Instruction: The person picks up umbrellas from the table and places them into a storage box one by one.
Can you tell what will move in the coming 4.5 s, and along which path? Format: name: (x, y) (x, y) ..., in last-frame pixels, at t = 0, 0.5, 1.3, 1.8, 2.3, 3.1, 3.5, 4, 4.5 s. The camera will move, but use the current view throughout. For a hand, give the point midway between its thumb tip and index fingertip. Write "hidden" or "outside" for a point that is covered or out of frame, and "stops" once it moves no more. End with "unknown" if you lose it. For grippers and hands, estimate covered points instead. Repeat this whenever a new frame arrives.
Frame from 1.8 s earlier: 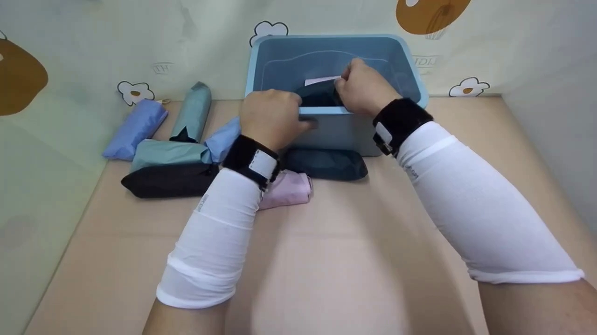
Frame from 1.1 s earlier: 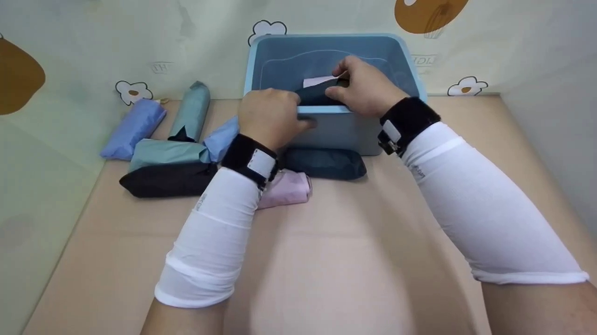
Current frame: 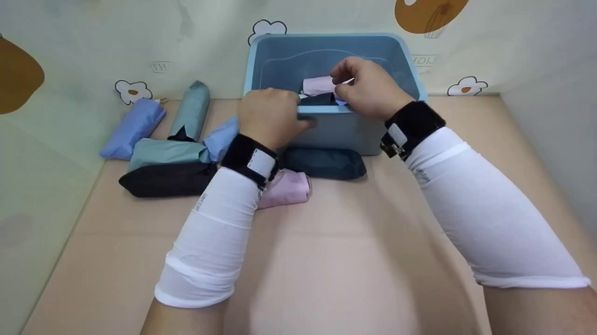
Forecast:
dark teal folded umbrella: (324, 164) (324, 164) (324, 164) (324, 164) (324, 164) (324, 164) (323, 164) (323, 170) (344, 167)
right hand: (333, 84) (335, 84) (338, 85) (355, 136) (359, 148) (339, 172) (330, 169) (339, 176) (360, 172)

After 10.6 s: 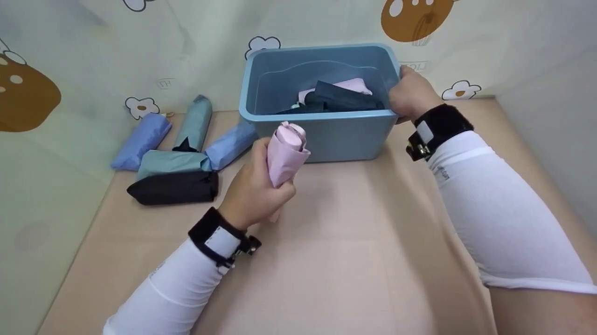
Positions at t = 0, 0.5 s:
pink folded umbrella: (283, 166) (275, 123)
left hand: (281, 163) (275, 114)

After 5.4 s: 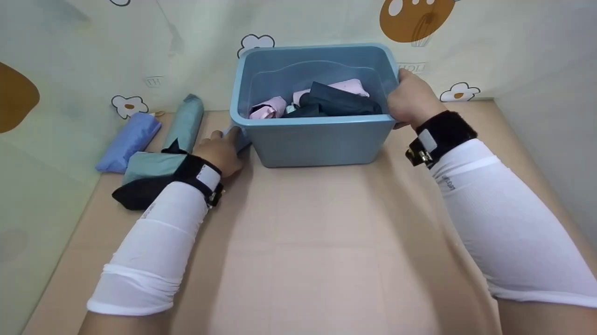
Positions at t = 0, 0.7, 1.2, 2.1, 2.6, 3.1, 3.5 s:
light blue umbrella with mint handle: (238, 142) (237, 141) (237, 139) (203, 104) (187, 96) (191, 96) (188, 75)
left hand: (234, 146) (225, 143) (228, 138) (196, 106) (180, 93) (184, 81) (181, 55)

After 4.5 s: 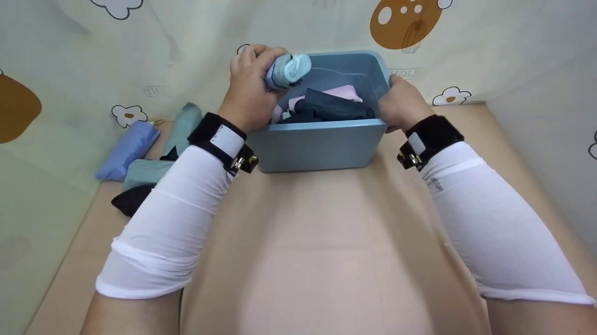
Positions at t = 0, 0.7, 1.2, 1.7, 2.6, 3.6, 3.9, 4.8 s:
light blue umbrella with mint handle: (275, 74) (284, 100) (287, 103) stops
left hand: (283, 75) (284, 105) (280, 118) (282, 120) (281, 103) (232, 114) (216, 125) (200, 168)

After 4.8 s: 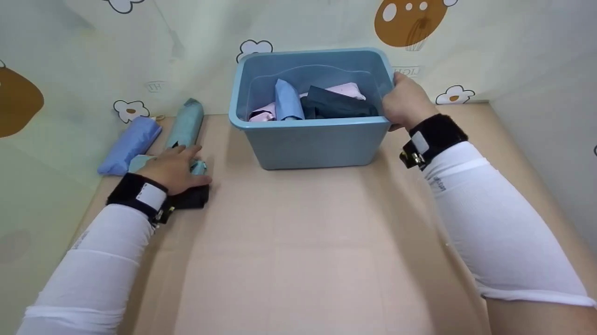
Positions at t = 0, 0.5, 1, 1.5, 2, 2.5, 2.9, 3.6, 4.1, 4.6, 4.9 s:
black folded umbrella: (184, 198) (184, 198) (184, 198) (184, 198) (184, 198) (184, 198) (184, 198) (178, 196) (177, 194) (179, 175) (185, 152)
left hand: (202, 164) (202, 173) (199, 182) (199, 182) (197, 178) (197, 181) (197, 184) (205, 185) (204, 190) (189, 174) (187, 155)

